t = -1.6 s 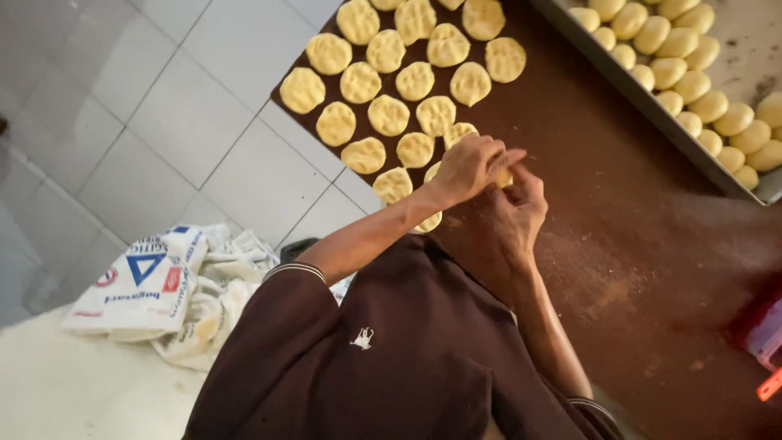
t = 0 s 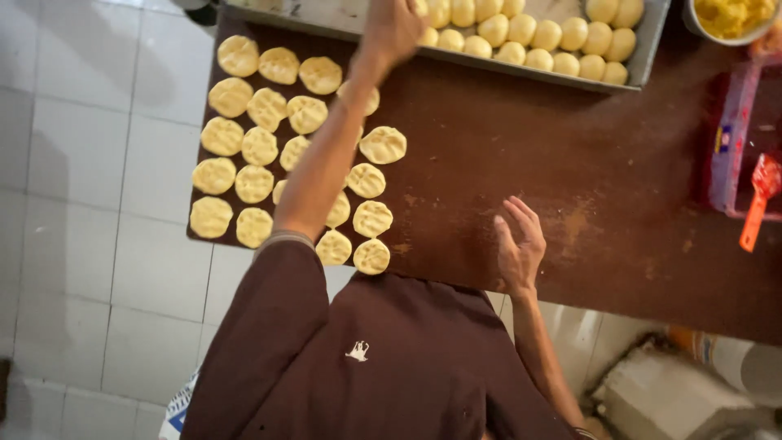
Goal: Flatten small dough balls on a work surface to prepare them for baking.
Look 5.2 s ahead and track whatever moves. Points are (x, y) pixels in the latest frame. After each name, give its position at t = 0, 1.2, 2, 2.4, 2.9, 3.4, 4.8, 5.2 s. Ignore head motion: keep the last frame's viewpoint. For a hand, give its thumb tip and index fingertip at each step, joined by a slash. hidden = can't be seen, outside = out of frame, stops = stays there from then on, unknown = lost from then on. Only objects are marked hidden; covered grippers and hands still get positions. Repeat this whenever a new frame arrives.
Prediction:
yellow dough piece: (418, 7) (403, 104) (345, 103) stops
yellow dough piece: hidden hidden (411, 21) (431, 169) (409, 213) (384, 238) (354, 250) (354, 250)
left hand: (411, 19)/(414, 23) (422, 149)/(398, 95) (404, 40)/(399, 23) (417, 180)/(411, 166) (374, 220)/(367, 217) (333, 240)/(344, 253) (367, 8)/(361, 3) (411, 1)/outside
right hand: (495, 220)/(505, 202) (389, 161)/(391, 119) (470, 214)/(476, 191) (422, 222)/(427, 186) (381, 244)/(382, 214) (349, 276)/(349, 253) (446, 213)/(448, 193) (450, 212)/(453, 195)

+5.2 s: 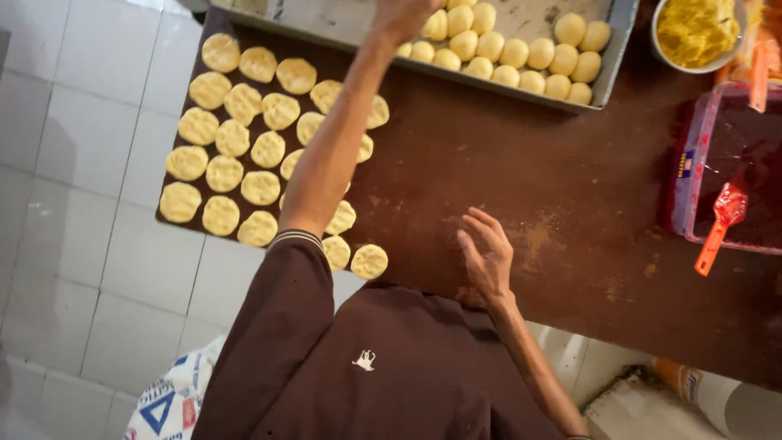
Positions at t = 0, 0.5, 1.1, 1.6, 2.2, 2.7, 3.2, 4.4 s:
yellow dough piece: (430, 22) (413, 178) (345, 213) stops
yellow dough piece: hidden hidden hidden hidden (415, 22) (435, 134) (366, 219) (345, 166)
left hand: (436, 23)/(431, 8) (428, 190)/(407, 164) (349, 274)/(310, 222) (332, 148)/(313, 125) (405, 36)/(403, 33) (434, 131)/(441, 125) (367, 191)/(368, 205) (386, 5)/outside
right hand: (460, 234)/(464, 217) (401, 215)/(402, 212) (344, 263)/(329, 238) (371, 247)/(365, 222) (421, 227)/(422, 201) (432, 205)/(439, 185) (369, 224)/(377, 198) (431, 212)/(439, 191)

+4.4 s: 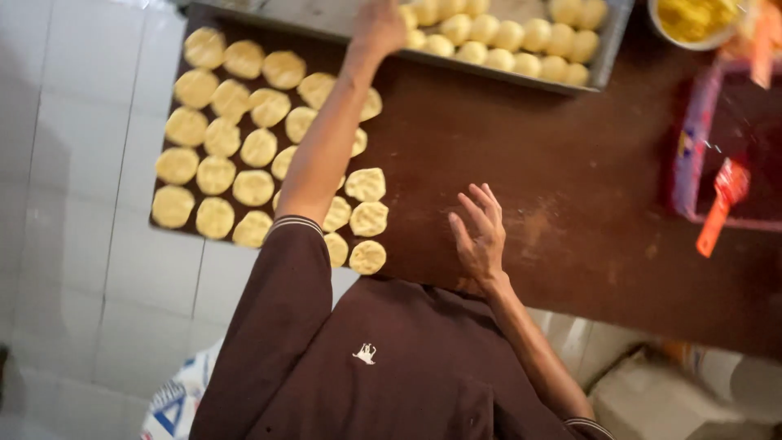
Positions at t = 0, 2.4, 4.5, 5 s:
yellow dough piece: (404, 17) (332, 127) stops
yellow dough piece: hidden (441, 40) (348, 89) (348, 89)
yellow dough piece: hidden hidden outside (485, 146)
left hand: (397, 15)/(394, 6) (435, 33)/(445, 12) outside (486, 157)/(480, 143)
right hand: (453, 219)/(459, 198) (467, 208)/(471, 193) (496, 199)/(501, 181) (469, 185)/(466, 173)

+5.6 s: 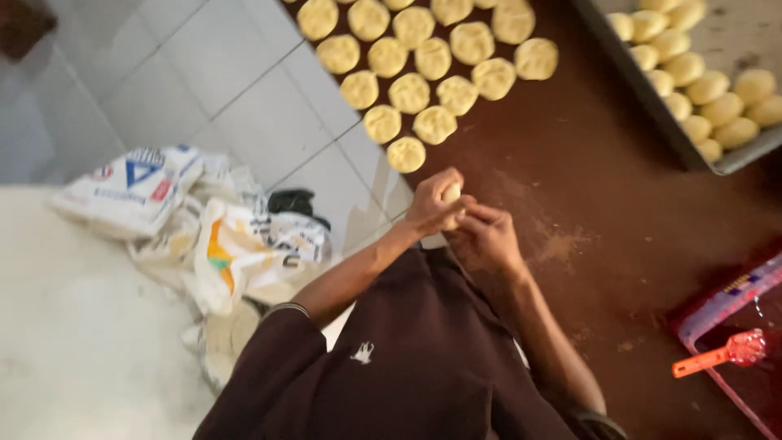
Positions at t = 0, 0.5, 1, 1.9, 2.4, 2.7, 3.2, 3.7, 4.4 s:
yellow dough piece: (452, 199) (423, 192) stops
yellow dough piece: hidden hidden (652, 65) (583, 209) (470, 180) (441, 145) (456, 167) stops
yellow dough piece: hidden hidden hidden hidden hidden hidden hidden (704, 75) (584, 189)
left hand: (475, 195)/(459, 192) (434, 213)/(426, 160) (673, 67)/(689, 48) (617, 220)/(623, 202) (469, 153)/(488, 150) (447, 188)/(435, 131) (539, 83)/(542, 45) (686, 91)/(707, 65) (609, 206)/(600, 195)
right hand: (458, 222)/(460, 211) (414, 228)/(419, 203) (552, 255)/(565, 243) (579, 226)/(598, 210) (478, 193)/(479, 175) (423, 180)/(418, 154) (498, 205)/(510, 189) (570, 247)/(585, 238) (566, 204)/(563, 202)

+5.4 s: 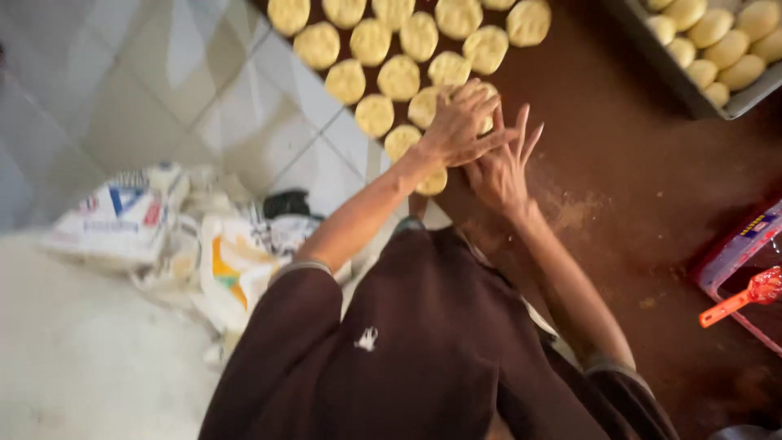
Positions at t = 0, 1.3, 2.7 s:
yellow dough piece: (479, 104) (544, 131) hidden
right hand: (462, 154)/(471, 115) (610, 230)/(627, 221) (475, 150)/(488, 114)

